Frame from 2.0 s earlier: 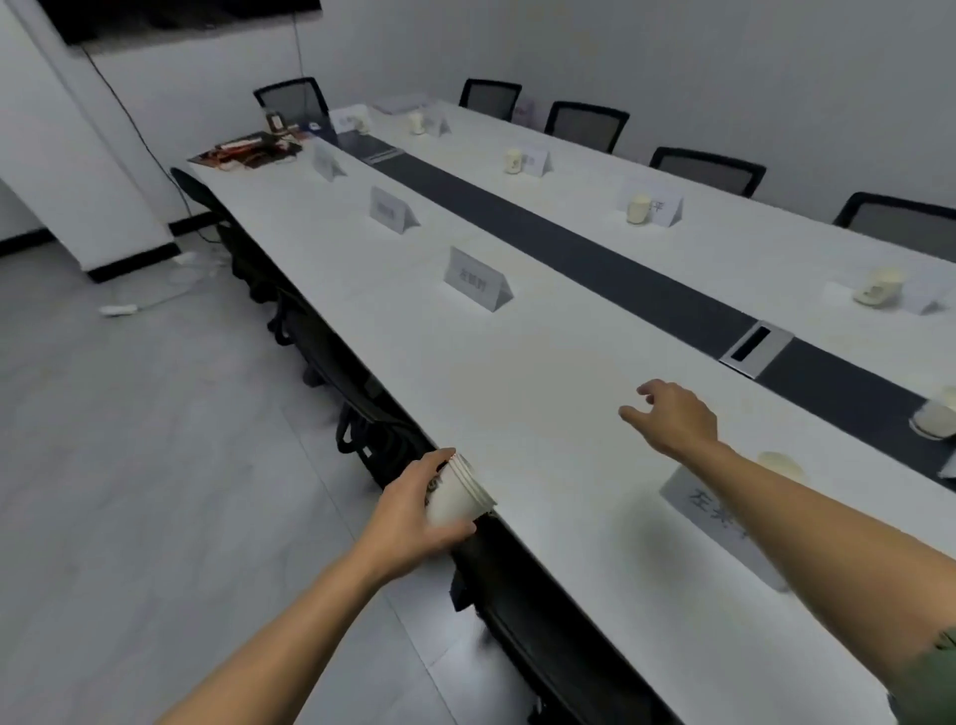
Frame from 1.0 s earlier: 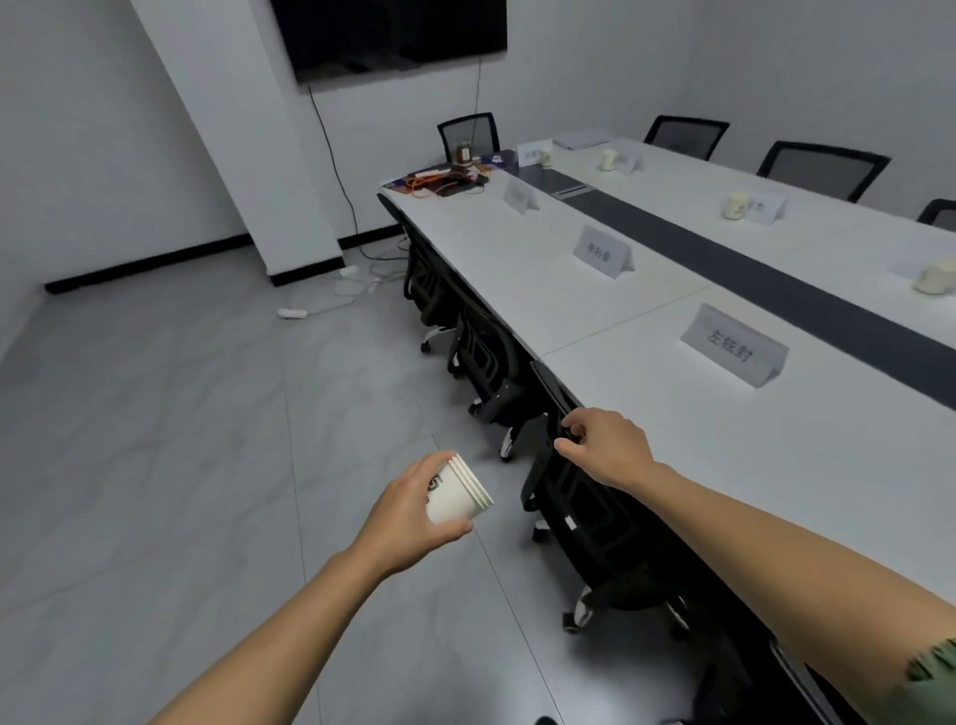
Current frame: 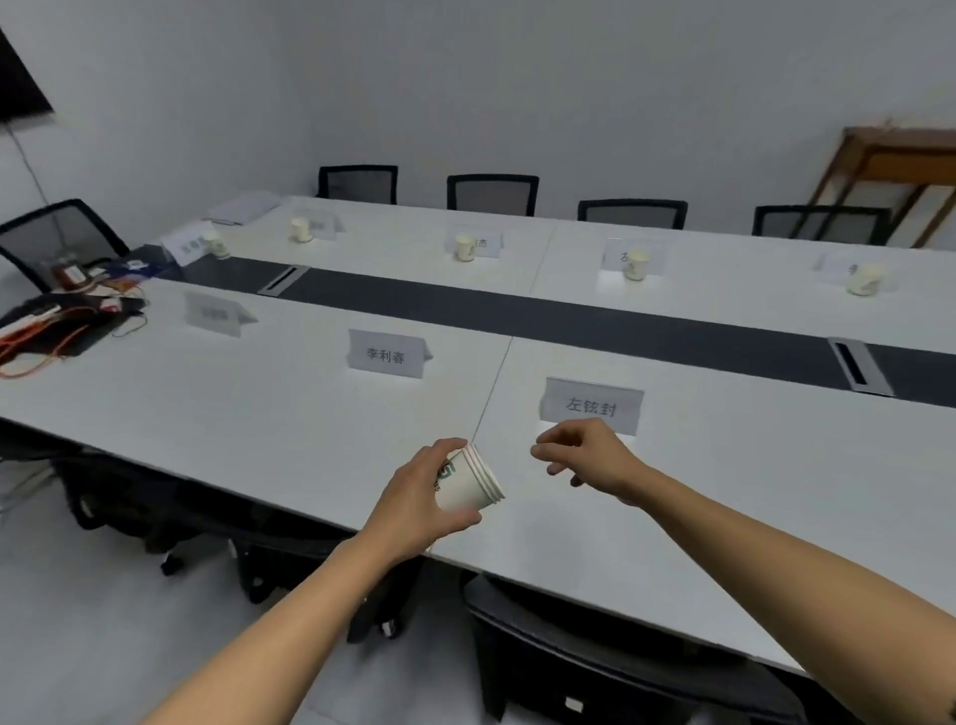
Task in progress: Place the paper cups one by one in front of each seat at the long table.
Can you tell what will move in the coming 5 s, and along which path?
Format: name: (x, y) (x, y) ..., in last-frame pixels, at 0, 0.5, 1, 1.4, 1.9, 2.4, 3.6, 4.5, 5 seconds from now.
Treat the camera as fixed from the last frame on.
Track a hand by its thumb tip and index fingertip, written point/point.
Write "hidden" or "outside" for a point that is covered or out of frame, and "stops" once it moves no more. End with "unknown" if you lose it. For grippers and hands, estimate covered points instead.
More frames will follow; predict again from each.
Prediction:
white paper cup (bottom of stack): (468, 480) (521, 393) (528, 376) (540, 370) (520, 372) (523, 396) (414, 402) (77, 463) (149, 366)
white paper cup: hidden hidden hidden (562, 381) (582, 364) (615, 347) (597, 372) stops
left hand: (477, 516)/(469, 443) (529, 422)/(531, 365) (533, 401)/(540, 350) (544, 395)/(554, 344) (526, 395)/(530, 347) (531, 413)/(527, 372) (428, 422)/(414, 381) (90, 486)/(86, 439) (155, 390)/(159, 348)
right hand: (535, 449)/(539, 451) (540, 388)/(539, 381) (546, 380)/(545, 374) (566, 373)/(562, 371) (613, 362)/(608, 363) (635, 344)/(638, 347) (490, 353)/(491, 356) (140, 425)/(151, 427) (186, 367)/(191, 371)

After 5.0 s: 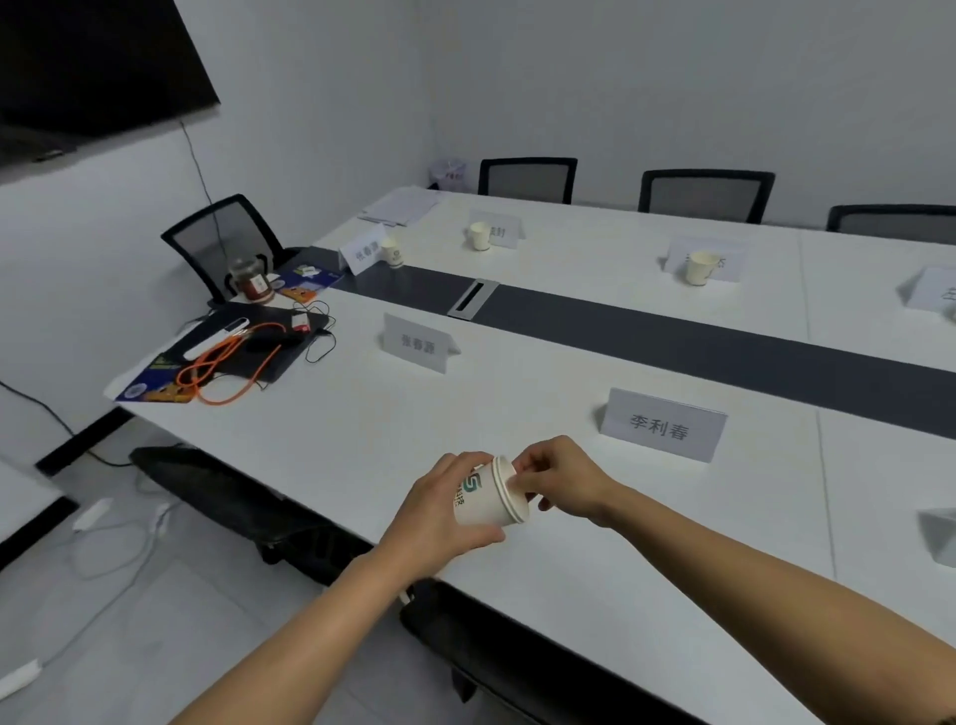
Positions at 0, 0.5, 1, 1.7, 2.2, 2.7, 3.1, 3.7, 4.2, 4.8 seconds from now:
white paper cup (bottom of stack): (487, 493) (515, 442) (511, 416) (544, 425) (536, 429) (477, 430) (297, 447) (170, 427) (240, 358) (355, 311)
white paper cup: hidden (544, 452) (579, 412) (675, 381) (666, 388) stops
left hand: (503, 535)/(495, 463) (520, 478)/(529, 418) (515, 446)/(522, 393) (552, 444)/(547, 405) (544, 448)/(538, 408) (485, 451)/(480, 404) (307, 466)/(306, 418) (160, 452)/(173, 400) (233, 377)/(241, 339) (313, 357)/(328, 339)
right hand: (515, 485)/(517, 488) (552, 439)/(555, 442) (608, 406)/(605, 411) (694, 373)/(703, 378) (684, 378)/(695, 385) (616, 360)/(620, 370) (444, 378)/(444, 383) (256, 382)/(260, 387) (274, 346)/(273, 360) (376, 316)/(373, 321)

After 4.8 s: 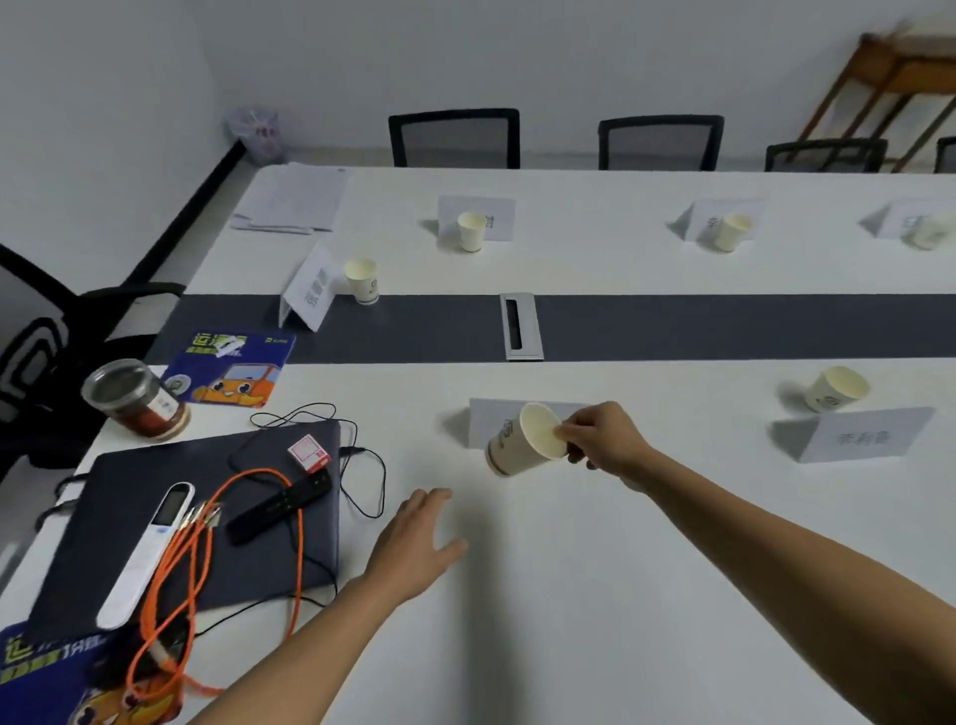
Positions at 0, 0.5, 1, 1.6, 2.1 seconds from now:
white paper cup (bottom of stack): (526, 439) (534, 363) (520, 373) stops
left hand: (466, 538)/(451, 489) (448, 534)/(434, 523) (449, 547)/(439, 518) (443, 596)/(437, 581) outside
right hand: (563, 435)/(560, 445) (557, 360)/(561, 366) (540, 368)/(549, 378) (531, 494)/(534, 497) outside

